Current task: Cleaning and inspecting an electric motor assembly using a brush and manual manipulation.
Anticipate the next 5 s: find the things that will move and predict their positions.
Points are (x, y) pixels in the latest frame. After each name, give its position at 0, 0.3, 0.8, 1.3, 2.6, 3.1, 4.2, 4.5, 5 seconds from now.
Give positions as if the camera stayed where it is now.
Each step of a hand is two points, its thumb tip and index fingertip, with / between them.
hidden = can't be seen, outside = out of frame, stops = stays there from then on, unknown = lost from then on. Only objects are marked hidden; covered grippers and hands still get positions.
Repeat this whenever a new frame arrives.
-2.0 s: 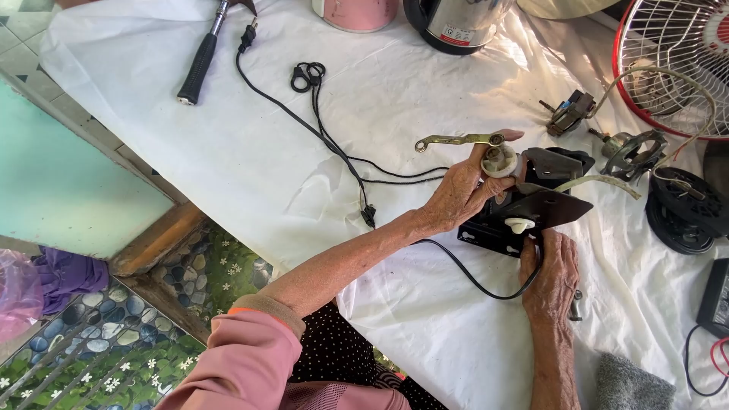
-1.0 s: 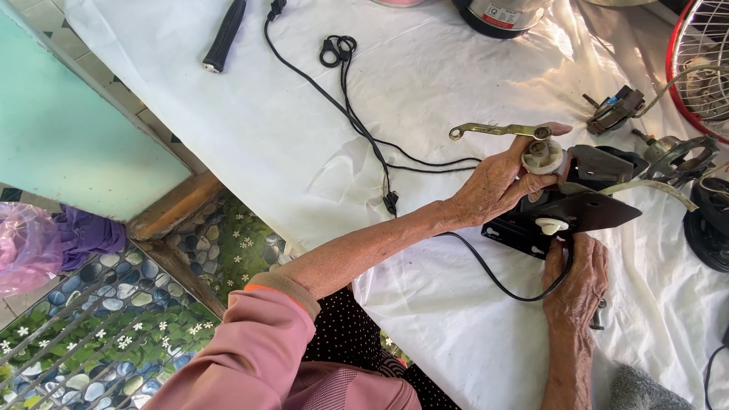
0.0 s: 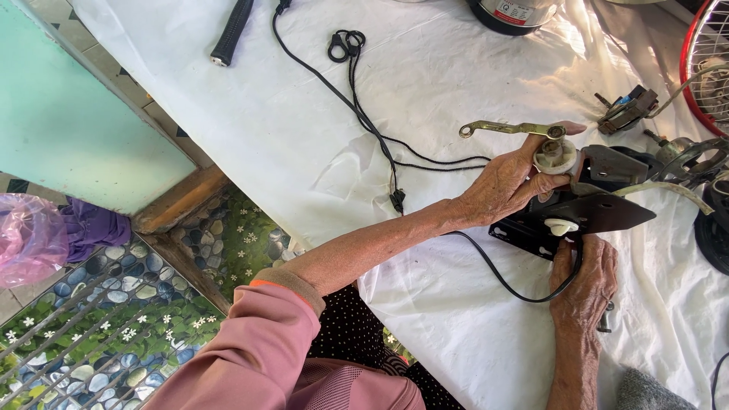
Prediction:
black fan motor bracket assembly: (569, 200) (569, 200) (568, 199) (565, 201) (567, 192) (581, 192) (577, 188) stops
left hand: (564, 184)/(574, 129) (562, 184)/(568, 133) (563, 184)/(573, 129) (561, 184)/(571, 130) (556, 174)/(552, 130) (615, 172)/(619, 138) (590, 156)/(606, 126) (606, 143)/(613, 121) (607, 141)/(605, 119)

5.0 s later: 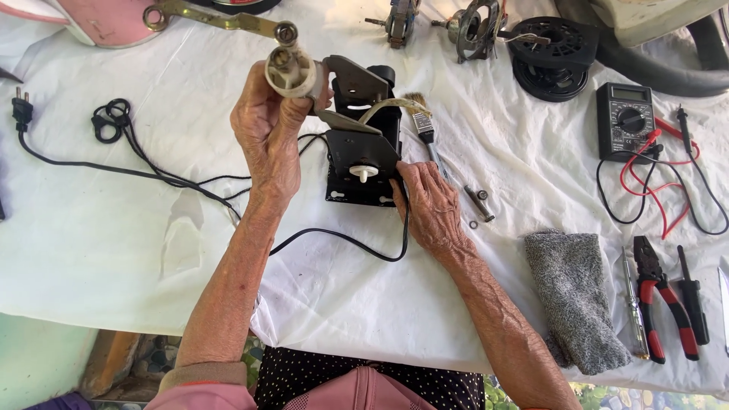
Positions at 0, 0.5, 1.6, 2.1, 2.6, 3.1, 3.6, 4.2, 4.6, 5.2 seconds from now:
black fan motor bracket assembly: (358, 132) (356, 132) (351, 141) (348, 144) (351, 145) (353, 143) (344, 150) stops
left hand: (310, 97)/(303, 75) (299, 94)/(298, 65) (302, 100)/(302, 70) (297, 101)/(302, 61) (290, 110)/(294, 74) (290, 111)/(301, 74) (308, 85)/(314, 83) (359, 175)/(303, 63) (312, 109)/(312, 64) (324, 83)/(324, 51)
right hand: (394, 182)/(396, 164) (389, 187)/(394, 174) (385, 194)/(392, 184) (383, 195)/(390, 184) (385, 196)/(392, 185) (384, 202)/(391, 189) (349, 219)/(363, 218) stops

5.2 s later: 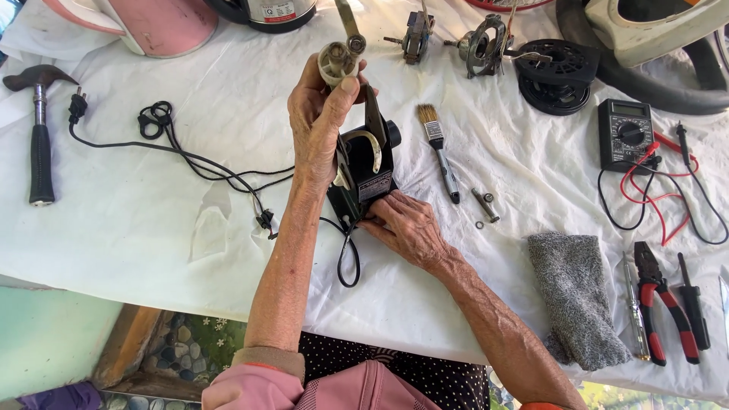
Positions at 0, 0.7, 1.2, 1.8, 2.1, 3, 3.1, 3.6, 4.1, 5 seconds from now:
black fan motor bracket assembly: (362, 156) (347, 151) (339, 157) (353, 153) (362, 155) (357, 162) stops
paintbrush with dark handle: (439, 147) (439, 147) (439, 147) (439, 147) (439, 147) (439, 147) (439, 147) (436, 142) (467, 149) (426, 209)
left hand: (355, 88)/(355, 62) (343, 97)/(340, 75) (334, 97)/(330, 74) (339, 99)/(336, 75) (343, 103)/(342, 79) (306, 113)/(356, 84) (316, 112)/(359, 90) (309, 107)/(358, 95) (324, 137)/(365, 94) (332, 137)/(359, 94)
right hand: (362, 223)/(373, 216) (388, 139)/(385, 122) (379, 141)/(377, 111) (393, 184)/(388, 144) (378, 203)/(382, 144) (376, 213)/(374, 171) (393, 211)/(382, 143) (449, 185)/(461, 163) (491, 152)/(496, 138) (437, 216)/(430, 214)

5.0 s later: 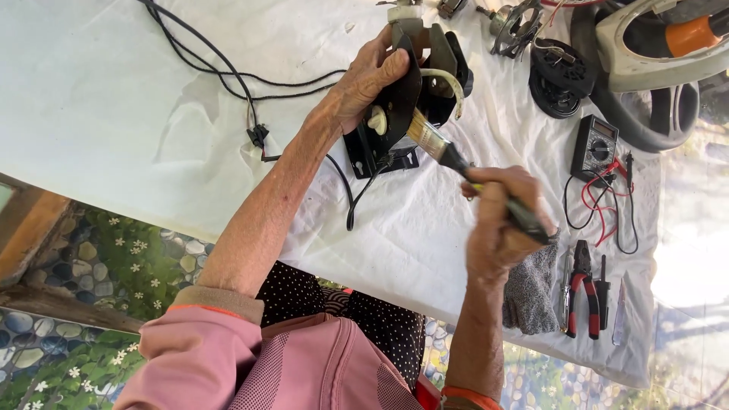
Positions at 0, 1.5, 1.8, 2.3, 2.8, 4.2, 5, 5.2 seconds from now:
black fan motor bracket assembly: (407, 100) (406, 96) (409, 99) (407, 100) (419, 97) (433, 80) stops
paintbrush with dark handle: (469, 171) (446, 191) (460, 160) (471, 143) (465, 149) (484, 138) stops
left hand: (404, 66)/(424, 31) (398, 69)/(420, 34) (401, 69)/(423, 36) (400, 69)/(423, 39) (420, 94)/(424, 42) (448, 84)/(421, 38) (442, 77)/(420, 26) (442, 73)/(407, 24)
right hand: (489, 179)/(482, 176) (445, 193)/(456, 188) (462, 162)/(463, 153) (474, 142)/(476, 134) (455, 147)/(455, 138) (469, 139)/(469, 126) (475, 139)/(475, 129) (481, 140)/(479, 129)

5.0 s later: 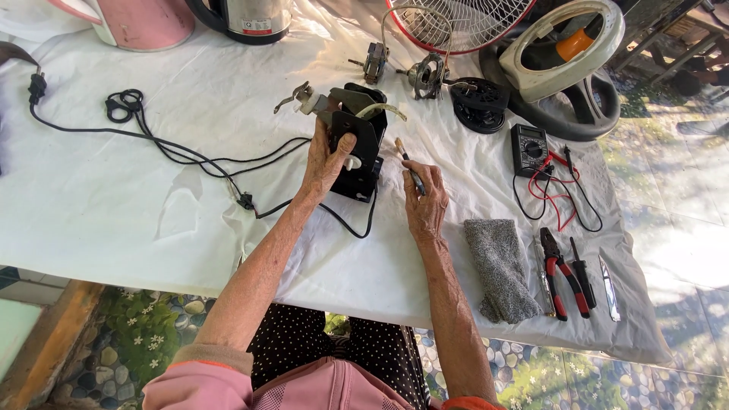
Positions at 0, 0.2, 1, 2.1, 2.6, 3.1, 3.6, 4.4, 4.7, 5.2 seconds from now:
paintbrush with dark handle: (409, 167) (414, 167) (370, 194) (434, 176) (406, 169) (396, 168) (388, 169) (385, 169) (386, 170) (397, 143)
left hand: (357, 130)/(337, 101) (355, 128)/(328, 102) (331, 128)/(344, 121) (331, 136)/(337, 109) (330, 128)/(338, 114) (337, 126)/(341, 98) (336, 123)/(342, 103) (336, 125)/(341, 104) (331, 124)/(336, 102) (326, 134)/(331, 118)
right hand: (406, 170)/(403, 163) (411, 170)/(408, 162) (364, 191)/(368, 190) (456, 168)/(448, 167) (418, 163)/(412, 164) (391, 169)/(393, 165) (379, 173)/(382, 163) (378, 177)/(379, 165) (378, 176)/(381, 163) (386, 154)/(386, 142)

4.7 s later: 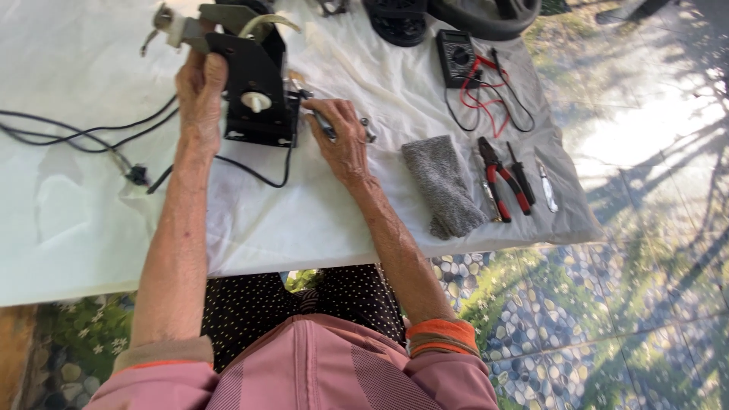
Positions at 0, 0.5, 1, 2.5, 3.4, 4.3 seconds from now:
black fan motor bracket assembly: (253, 71) (253, 78) (259, 90) (258, 103) (261, 101) (267, 105)
paintbrush with dark handle: (313, 109) (317, 73) (303, 96) (347, 86) (364, 98) (350, 105)
left hand: (218, 61)/(223, 29) (219, 76)/(226, 53) (227, 80)/(231, 64) (231, 93)/(235, 85) (240, 98)/(246, 85) (250, 115)/(239, 92)
right hand: (306, 119)/(305, 102) (308, 89)/(303, 75) (301, 111)/(293, 100) (381, 75)/(383, 74) (374, 102)/(382, 95) (361, 115)/(368, 103)

